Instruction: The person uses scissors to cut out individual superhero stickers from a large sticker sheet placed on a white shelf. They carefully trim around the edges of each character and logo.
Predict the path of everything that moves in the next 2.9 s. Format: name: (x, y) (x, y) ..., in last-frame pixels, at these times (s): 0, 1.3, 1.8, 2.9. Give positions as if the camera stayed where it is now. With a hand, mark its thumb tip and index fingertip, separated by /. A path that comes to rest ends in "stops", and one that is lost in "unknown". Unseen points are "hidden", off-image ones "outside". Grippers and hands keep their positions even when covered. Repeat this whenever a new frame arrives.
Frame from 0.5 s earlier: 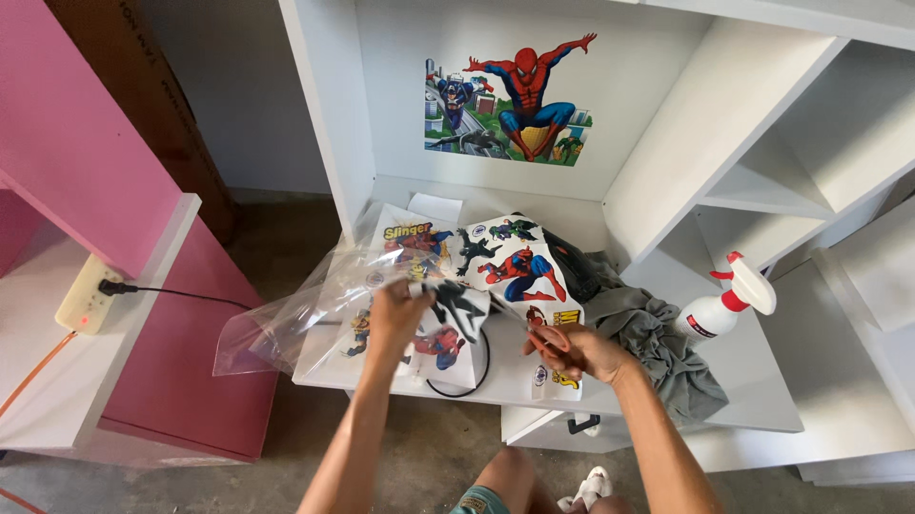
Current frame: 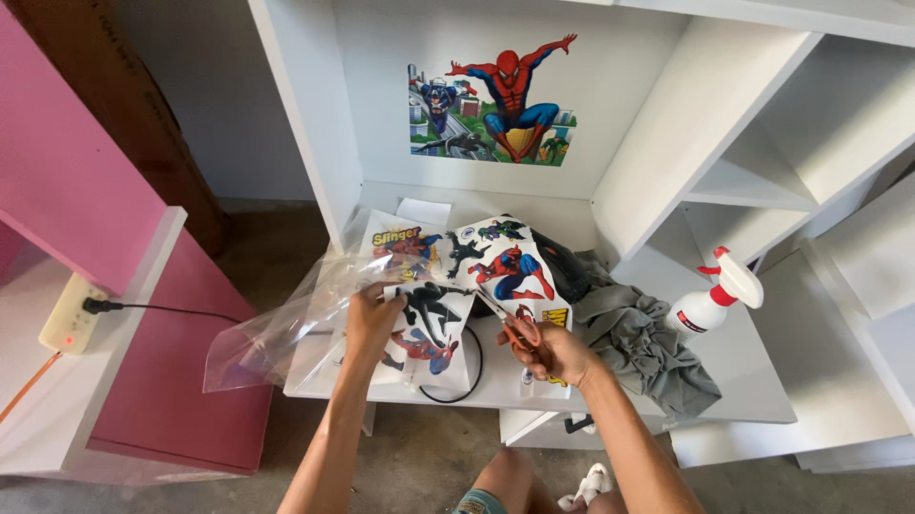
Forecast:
orange-handled scissors: (512, 323) (494, 325) (496, 327) (493, 338)
black Spider-Man sticker piece: (432, 307) (428, 322) (430, 325) (421, 327)
left hand: (404, 298)/(401, 287) (397, 321)/(396, 304) (397, 328)/(398, 311) (388, 328)/(392, 315)
right hand: (517, 317)/(503, 339) (499, 328)/(492, 344) (501, 330)/(491, 343) (490, 342)/(486, 350)

